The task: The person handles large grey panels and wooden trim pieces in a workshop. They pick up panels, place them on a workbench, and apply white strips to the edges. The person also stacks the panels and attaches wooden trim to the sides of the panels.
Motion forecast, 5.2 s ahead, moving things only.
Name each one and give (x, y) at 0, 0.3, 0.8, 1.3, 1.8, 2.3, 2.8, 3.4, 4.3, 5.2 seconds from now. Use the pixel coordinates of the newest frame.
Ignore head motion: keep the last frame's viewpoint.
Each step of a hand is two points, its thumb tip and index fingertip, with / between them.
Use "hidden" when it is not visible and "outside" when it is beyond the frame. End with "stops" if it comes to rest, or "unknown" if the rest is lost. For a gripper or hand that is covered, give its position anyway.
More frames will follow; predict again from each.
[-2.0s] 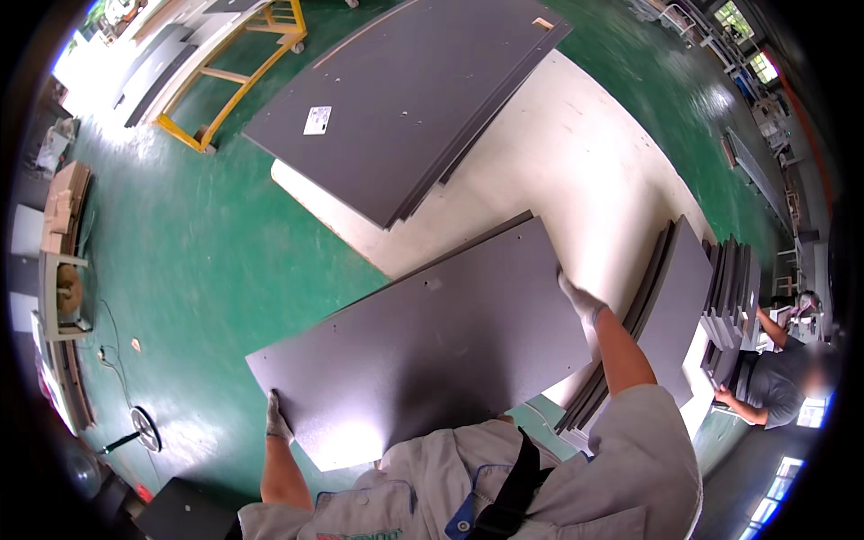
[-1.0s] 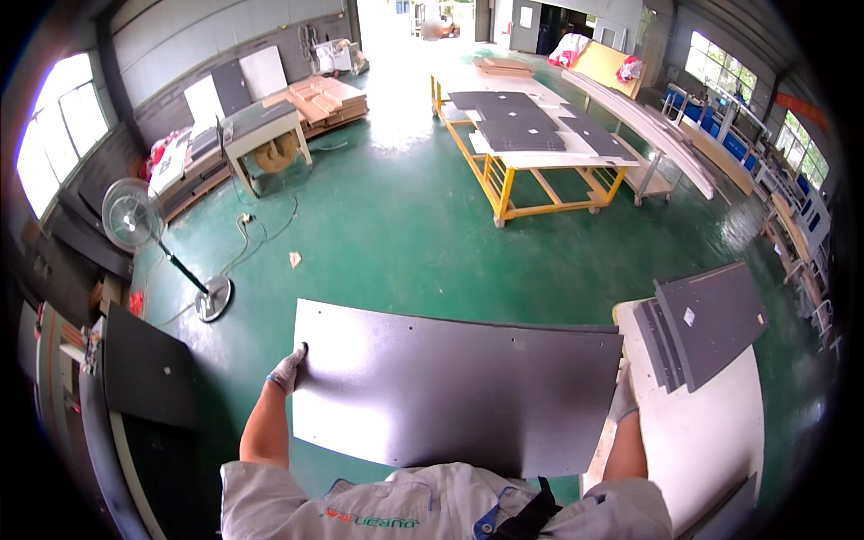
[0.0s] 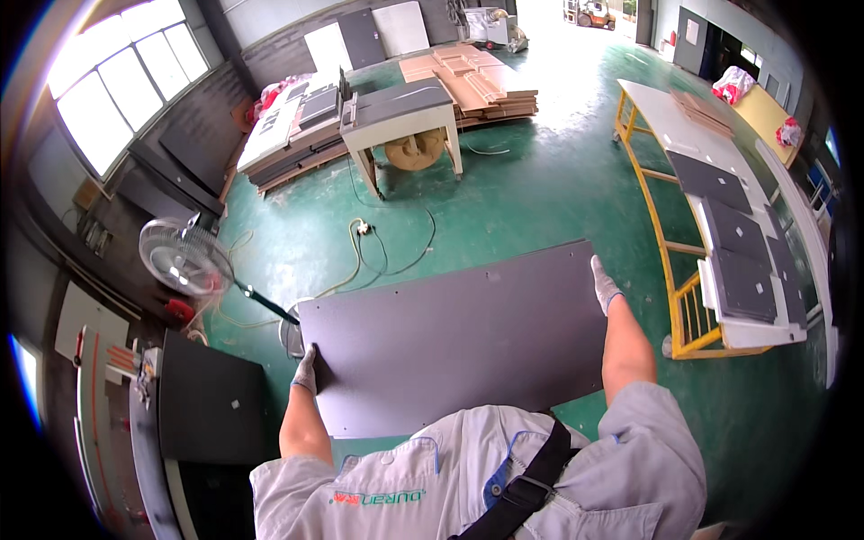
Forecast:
bundle of grey drilled panels: (456, 344) (436, 243) (398, 163) (380, 135) (379, 121) (378, 124) (377, 142) (378, 134) (389, 137) (388, 139)
white plastic strap: (421, 90) (421, 90) (421, 90) (421, 90) (421, 90) (421, 97) (422, 103) (393, 95) (355, 86) (341, 113)
left hand: (314, 344)/(327, 348) (317, 255)/(320, 264) (317, 210)/(324, 225) (333, 201)/(343, 209) (377, 173)/(385, 177) (364, 169)/(371, 175) (356, 164)/(367, 169) (361, 167)/(368, 170) (369, 165)/(376, 169) (370, 167)/(377, 172)
right hand: (594, 257)/(601, 258) (549, 176)/(557, 191) (450, 95)/(459, 104) (383, 85)/(393, 92) (359, 92)/(370, 97) (396, 94)/(403, 95) (438, 93)/(448, 104) unknown

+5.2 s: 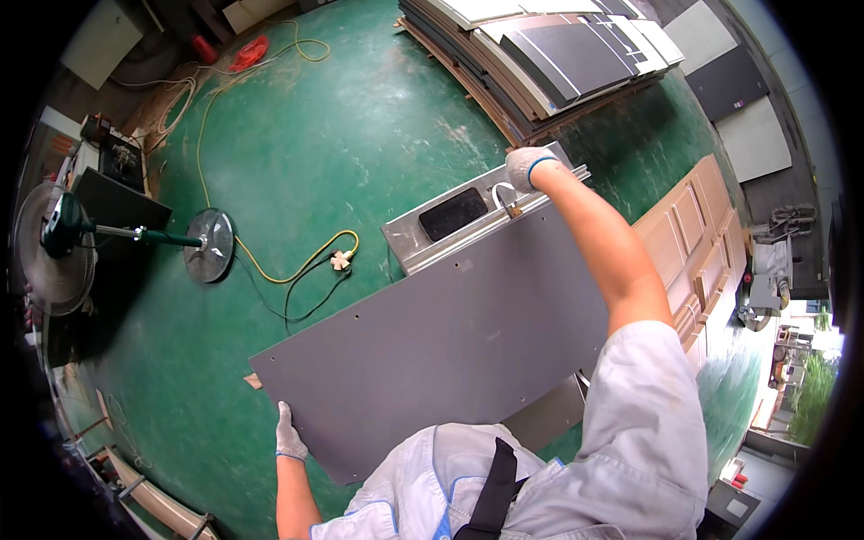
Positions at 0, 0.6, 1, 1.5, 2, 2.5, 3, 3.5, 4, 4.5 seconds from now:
bundle of grey drilled panels: (439, 344) (440, 337) (434, 348) (428, 342) (435, 353) (450, 351) (552, 306) (609, 246) (613, 240) (619, 242)
white plastic strap: (502, 192) (569, 214) (558, 316) (558, 316) (558, 316) (558, 302) (639, 232) (669, 192) (663, 184) (663, 184)
white plastic strap: hidden hidden hidden hidden hidden hidden hidden (590, 404) (614, 250) (493, 210)
left hand: (280, 401)/(298, 396) (281, 392)/(304, 388) (288, 382)/(314, 377) (261, 318)/(281, 320) (296, 341)/(300, 345) (295, 351)/(296, 354) (416, 318)/(422, 284) (503, 287)/(522, 243) (497, 282)/(518, 247) (419, 147)/(419, 149)
right hand: (521, 175)/(519, 173) (601, 246)/(599, 232) (420, 443)/(429, 450) (365, 448)/(359, 441) (383, 456)/(374, 443) (385, 467)/(377, 457) (510, 414)/(486, 414) (581, 389)/(576, 409) (565, 257)/(569, 249) (532, 247)/(549, 244)

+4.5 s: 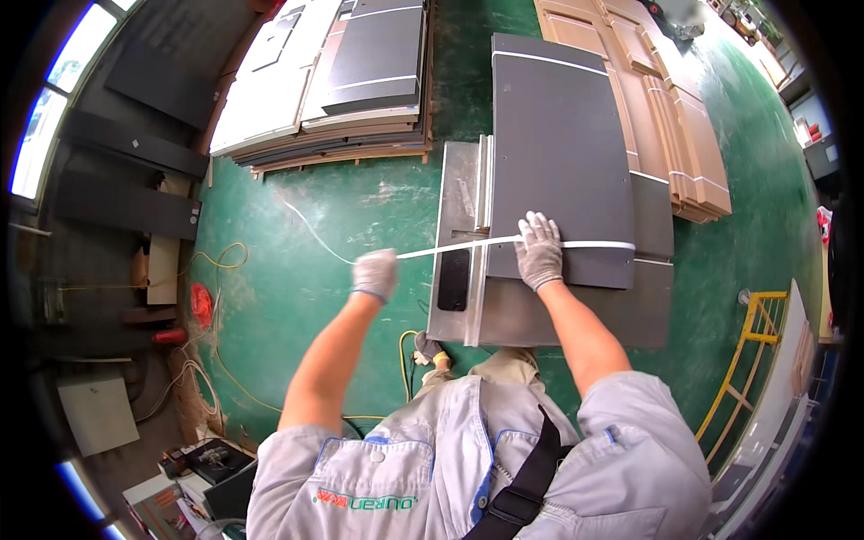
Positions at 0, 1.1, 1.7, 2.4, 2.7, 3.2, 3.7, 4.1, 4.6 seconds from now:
bundle of grey drilled panels: (560, 159) (536, 156) (529, 143) (544, 128) (551, 121) (569, 120) (575, 132) (579, 135) (575, 126)
white plastic strap: (551, 59) (551, 59) (551, 59) (551, 59) (551, 59) (551, 71) stops
white plastic strap: (466, 246) (470, 212) (482, 232) (573, 254) (594, 255) (582, 245) (576, 255) (575, 258) (587, 248)
left hand: (378, 266)/(380, 267) (469, 235)/(472, 233) (445, 251)/(455, 242) (435, 229)/(450, 230) (476, 86)/(482, 80) (539, 61)/(530, 67) (536, 65)/(522, 70) (540, 68)/(526, 74) (531, 79)/(525, 94)
right hand: (515, 237)/(522, 219) (524, 246)/(530, 224) (526, 254)/(536, 226) (503, 267)/(534, 235) (494, 269)/(535, 235) (513, 259)/(548, 294) (546, 280)/(533, 319) (556, 292)/(543, 321) (630, 258)/(623, 283)

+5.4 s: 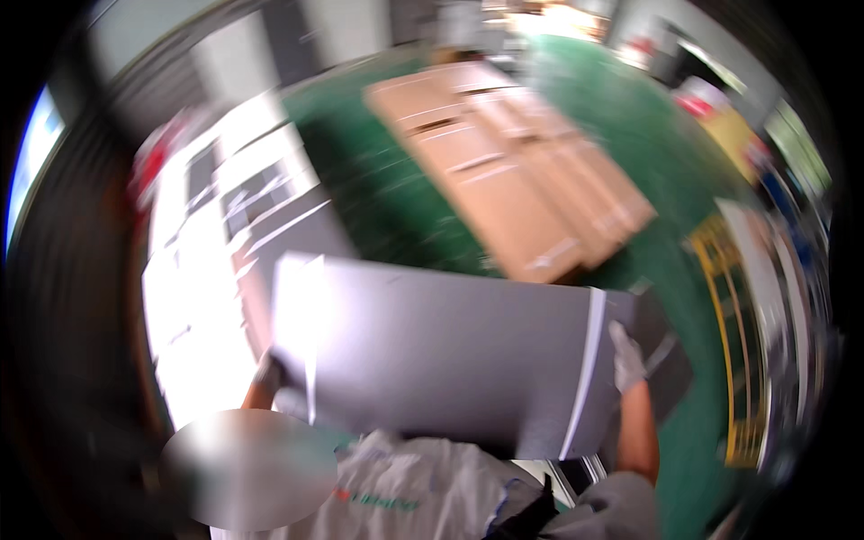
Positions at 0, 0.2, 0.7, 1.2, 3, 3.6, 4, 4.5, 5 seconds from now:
bundle of grey drilled panels: (452, 354) (343, 393) (253, 459) (222, 431) (223, 381) hidden hidden hidden hidden
white plastic strap: (313, 337) (255, 376) (200, 425) (199, 386) (246, 404) hidden hidden hidden hidden
white plastic strap: (589, 371) (507, 410) (378, 499) (298, 513) hidden hidden hidden hidden hidden
left hand: (272, 347)/(292, 349) (230, 381)/(244, 385) (181, 413)/(193, 422) (190, 366)/(191, 372) (277, 500)/(284, 496) (441, 527)/(442, 520) outside (633, 520)/(628, 515) (715, 516)/(711, 517)
right hand: (611, 320)/(602, 320) (537, 360)/(536, 355) (421, 461)/(431, 457) (347, 509)/(356, 506) outside outside outside outside outside

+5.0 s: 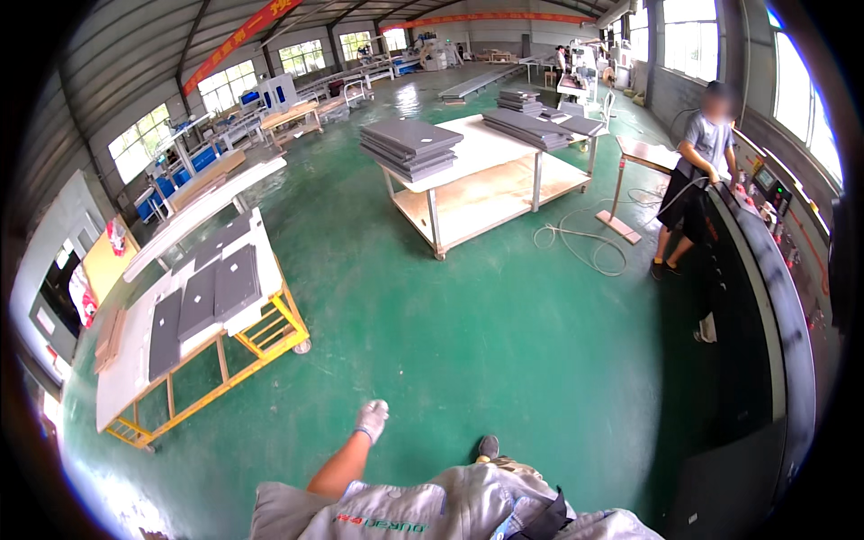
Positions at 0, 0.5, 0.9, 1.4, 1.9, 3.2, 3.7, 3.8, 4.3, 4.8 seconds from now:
notched grey panel with wooden trim: (410, 135) (410, 135) (410, 135) (428, 128) (446, 124) (481, 120) stops
grey panel with white label: hidden hidden hidden hidden (454, 75) (454, 75) (435, 86) (438, 94) (447, 94) (451, 94)
left hand: (383, 401)/(387, 408) (397, 376)/(393, 386) (423, 180)/(426, 188) (417, 155)/(423, 165) (459, 146)/(464, 152) (422, 168)/(419, 175) (443, 160)/(446, 165) (457, 163)/(458, 170) (462, 158)/(464, 165) (465, 155)/(470, 163)
right hand: (556, 502)/(561, 507) (533, 287)/(535, 293) (550, 265)/(549, 272) (482, 144)/(484, 152) (485, 133)/(494, 142) (466, 142)/(470, 150) (485, 140)/(490, 145) (503, 146)/(505, 151) (507, 143)/(506, 146) (490, 140)/(494, 143)

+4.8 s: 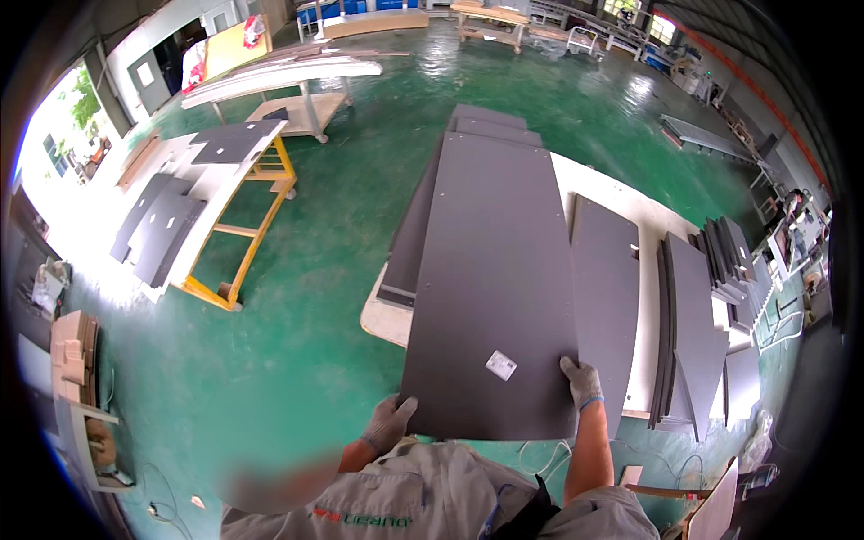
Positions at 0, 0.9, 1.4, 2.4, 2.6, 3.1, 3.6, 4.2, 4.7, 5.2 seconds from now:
grey panel with white label: (495, 283) (214, 252) (166, 238) (167, 223) stops
grey panel with white label: (457, 221) (457, 221) (457, 221) (457, 221) (481, 241) (484, 206) (486, 214) (553, 282) (614, 328) (616, 319)
left hand: (418, 396)/(422, 403) (225, 356)/(231, 370) (182, 338)/(192, 346) (298, 340)/(301, 331) (378, 343)/(382, 346) (408, 275)/(411, 289) (404, 285)/(404, 308) (511, 348)/(512, 343) (556, 365)/(555, 363) (535, 392)/(515, 391)
right hand: (564, 359)/(573, 360) (350, 237)/(367, 237) (223, 234)/(232, 236) (482, 395)/(483, 399) (552, 371)/(566, 387) (514, 294)/(527, 301) (518, 300)/(518, 315) (599, 434)/(593, 430) (602, 470)/(593, 467) (615, 438)/(618, 453)

